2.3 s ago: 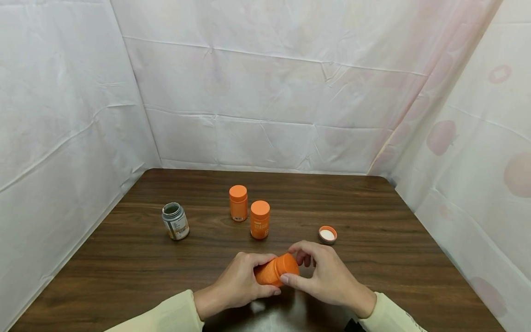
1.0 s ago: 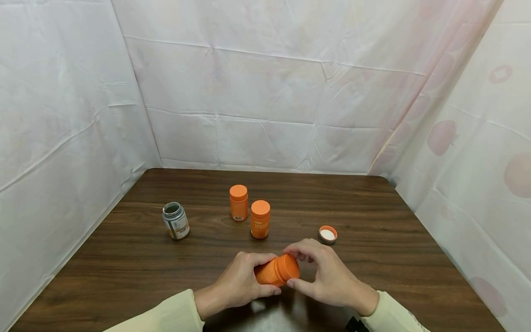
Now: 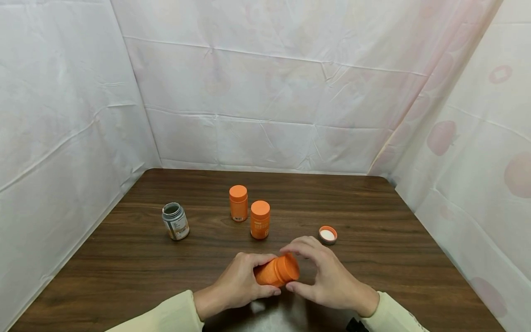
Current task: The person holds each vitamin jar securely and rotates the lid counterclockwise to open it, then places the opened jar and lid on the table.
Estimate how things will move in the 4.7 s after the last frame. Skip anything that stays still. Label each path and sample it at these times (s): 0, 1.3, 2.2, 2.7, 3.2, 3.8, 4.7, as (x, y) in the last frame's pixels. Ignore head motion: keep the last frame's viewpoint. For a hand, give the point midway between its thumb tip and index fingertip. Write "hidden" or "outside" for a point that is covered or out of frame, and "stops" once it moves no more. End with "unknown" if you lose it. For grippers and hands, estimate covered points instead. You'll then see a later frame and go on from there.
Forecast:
orange lid with white liner: (288, 268) (289, 267) (288, 269) (289, 267) (289, 266) (290, 267) (298, 264)
right hand: (283, 271) (284, 271) (285, 273) (283, 270) (284, 271) (285, 272) (295, 271)

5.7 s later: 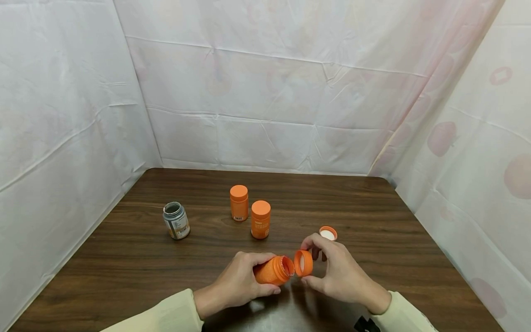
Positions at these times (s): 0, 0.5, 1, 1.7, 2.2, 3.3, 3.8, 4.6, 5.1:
orange vitamin jar: (273, 271) (273, 269) (272, 268) (270, 266) (268, 265) (260, 260) (255, 257) (245, 250) (241, 248)
orange lid with white liner: (304, 263) (306, 260) (309, 257) (314, 249) (320, 246) (337, 231) (344, 229) (349, 230) (350, 233)
left hand: (281, 280) (281, 279) (279, 276) (276, 274) (274, 273) (266, 267) (261, 264) (251, 255) (246, 253)
right hand: (301, 270) (304, 266) (308, 262) (314, 256) (320, 250) (340, 236) (345, 232) (352, 232) (353, 237)

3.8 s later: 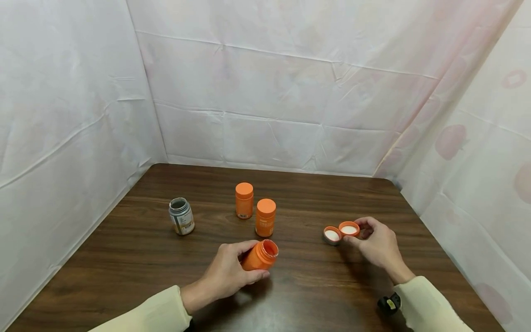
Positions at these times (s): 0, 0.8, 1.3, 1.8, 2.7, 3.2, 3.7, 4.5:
orange vitamin jar: (261, 255) (251, 248) (247, 246) (244, 245) (230, 239) (222, 236) (211, 233) (189, 233)
left hand: (266, 263) (256, 253) (252, 251) (249, 249) (232, 243) (223, 239) (211, 235) (186, 231)
right hand: (350, 233) (357, 233) (357, 238) (358, 243) (348, 226) (332, 230) (321, 237) (318, 241)

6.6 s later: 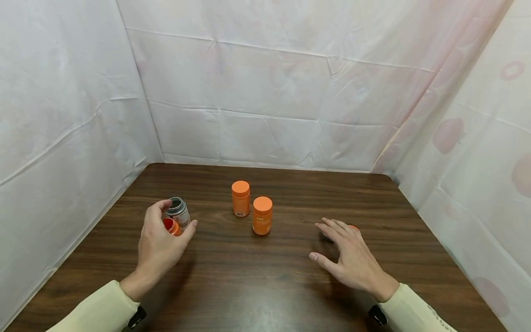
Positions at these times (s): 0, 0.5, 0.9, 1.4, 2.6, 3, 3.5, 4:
left hand: (178, 214) (205, 215) (217, 216) (227, 209) (234, 199) (235, 198) unknown
right hand: (313, 241) (311, 243) (310, 245) (310, 247) (307, 255) (305, 257) (301, 264) (302, 264)

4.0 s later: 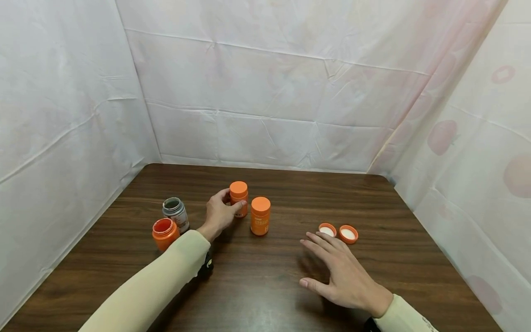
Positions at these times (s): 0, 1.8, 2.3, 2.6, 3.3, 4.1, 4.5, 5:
orange vitamin jar with lid: (238, 199) (232, 212) (235, 218) (237, 223) (245, 232) (255, 237) (261, 243) (268, 248)
left hand: (237, 196) (230, 207) (234, 214) (237, 218) (245, 230) (256, 239) (263, 246) (271, 252)

